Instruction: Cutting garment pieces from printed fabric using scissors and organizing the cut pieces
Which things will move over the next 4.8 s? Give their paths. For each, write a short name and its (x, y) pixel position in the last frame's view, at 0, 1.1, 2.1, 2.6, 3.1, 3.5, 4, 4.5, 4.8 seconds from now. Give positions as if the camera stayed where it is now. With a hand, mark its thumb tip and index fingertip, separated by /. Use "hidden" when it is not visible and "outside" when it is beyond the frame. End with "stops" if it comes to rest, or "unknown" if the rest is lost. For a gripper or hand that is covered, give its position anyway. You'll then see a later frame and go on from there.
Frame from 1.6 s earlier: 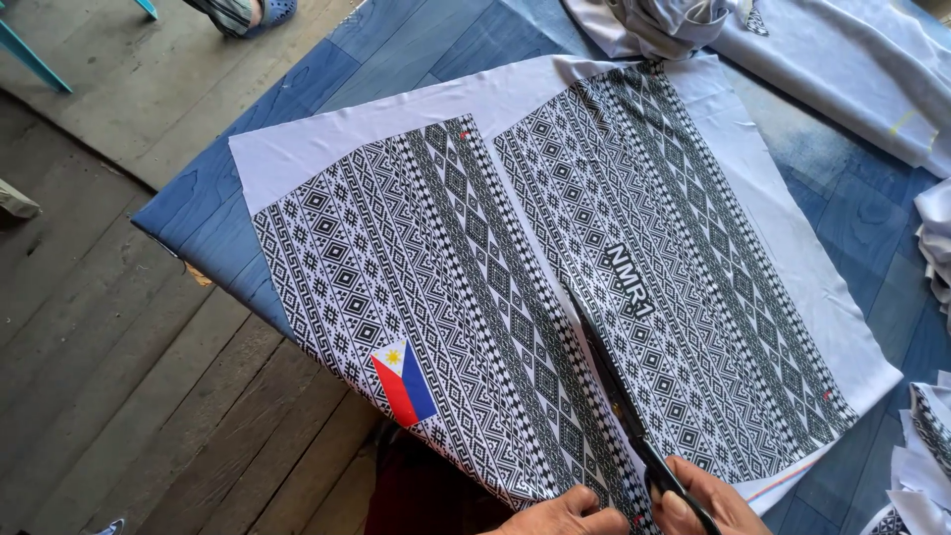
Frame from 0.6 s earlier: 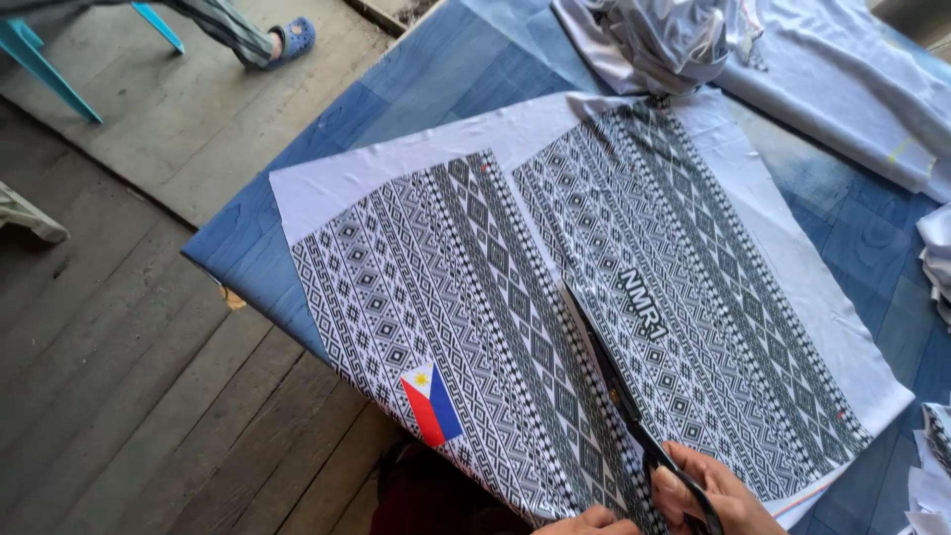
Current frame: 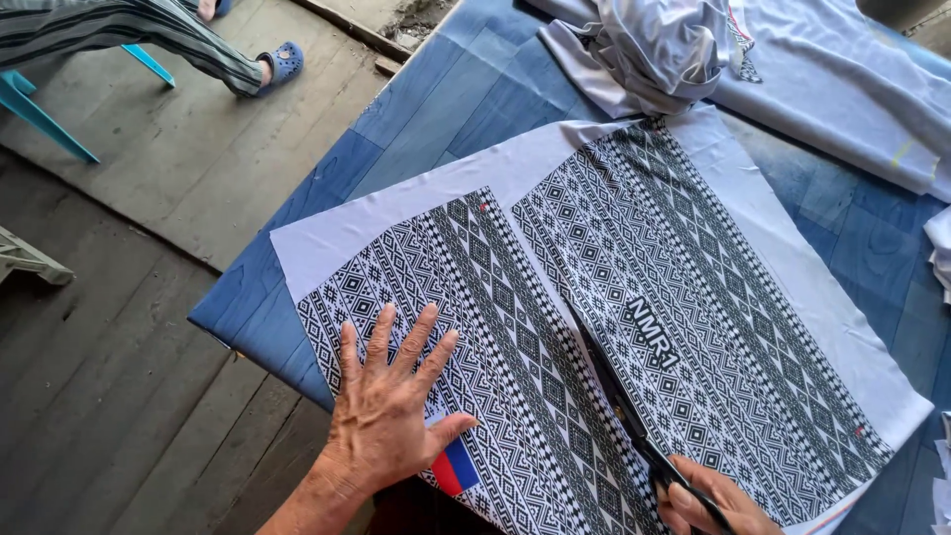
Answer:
black scissors: (633, 425) (616, 390) (603, 366) (592, 354) (588, 344) (589, 343) (579, 329) (570, 314) (568, 311)
right hand: (670, 487)/(665, 498) (649, 445)/(645, 463) (630, 425)/(631, 435) (620, 410)/(618, 423) (616, 394)/(611, 412) (616, 397)/(610, 413) (603, 387)/(602, 399) (602, 362)/(595, 384) (600, 356)/(593, 377)

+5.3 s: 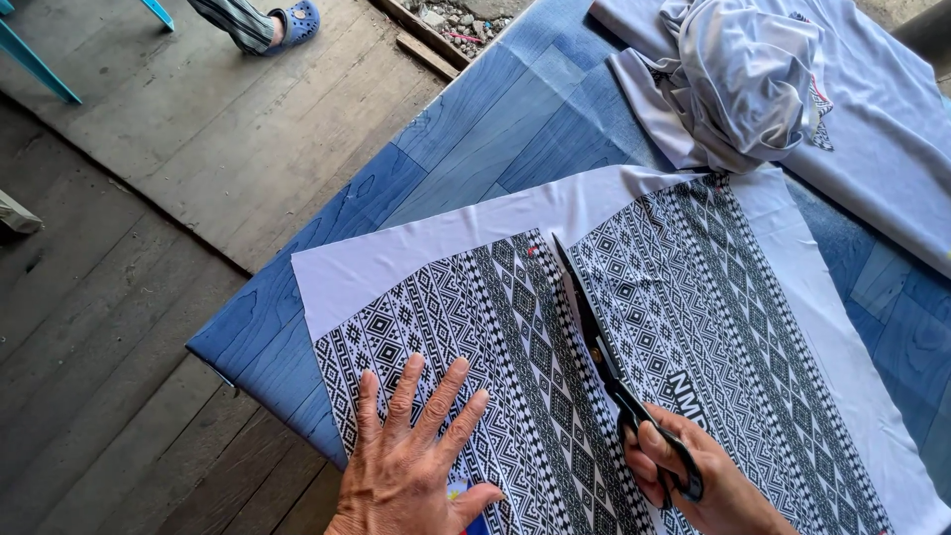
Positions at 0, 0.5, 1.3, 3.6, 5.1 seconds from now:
black scissors: (606, 367) (609, 362) (598, 328) hidden hidden
left hand: (502, 497)/(486, 396) (503, 497)/(486, 396) (508, 497)/(490, 395) outside outside
right hand: (639, 429)/(629, 447) (643, 419)/(630, 441) (630, 380)/(616, 400) unknown

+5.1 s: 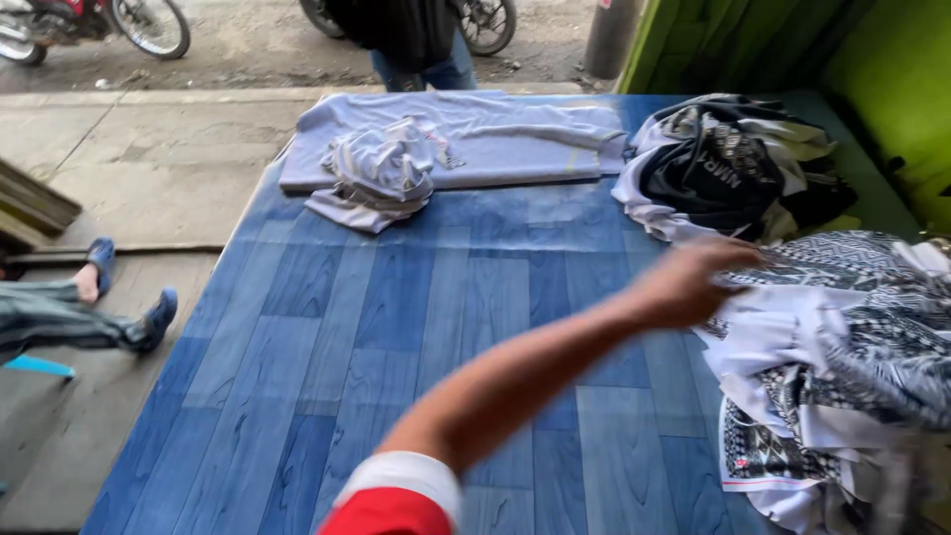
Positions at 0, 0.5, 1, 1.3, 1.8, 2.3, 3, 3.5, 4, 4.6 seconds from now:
white fabric sheet with patterned panels and two flags: (374, 174) (377, 179) (346, 105) (379, 196) (368, 328) (380, 411) (197, 497) (245, 414) (348, 372) (351, 409)
left hand: (733, 280)/(755, 256) (402, 177)/(406, 176) (261, 11)/(264, 5) (186, 35)/(199, 28) (161, 262)/(164, 226) (342, 459)/(341, 392) outside (33, 244)/(13, 228) (285, 392)/(274, 342) (255, 486)/(226, 444)

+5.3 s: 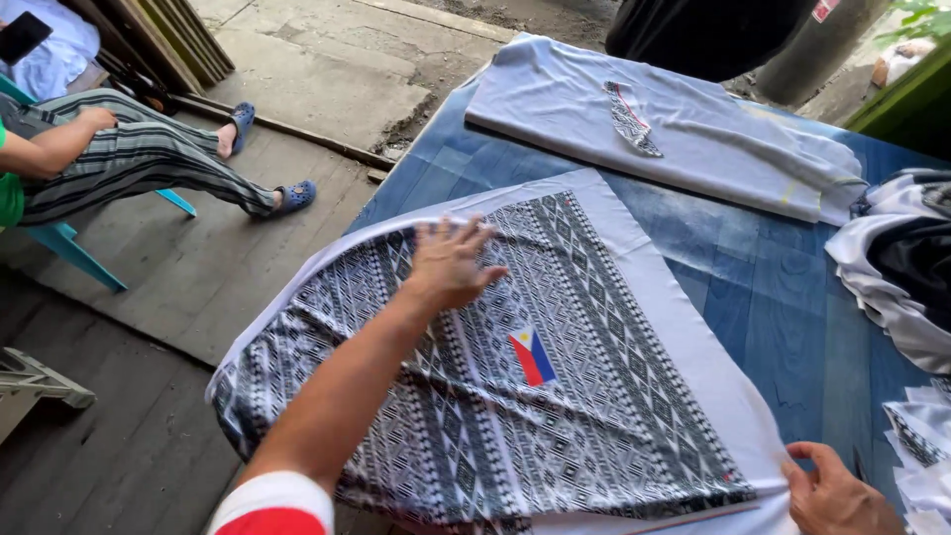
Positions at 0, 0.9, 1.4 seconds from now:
white fabric sheet with patterned panels and two flags: (498, 364) (563, 359) (600, 349)
left hand: (511, 270)/(496, 226) (467, 274)/(467, 233) (353, 217)/(379, 181)
right hand: (787, 459)/(794, 456) (761, 343)/(784, 312) (738, 336)/(762, 309)

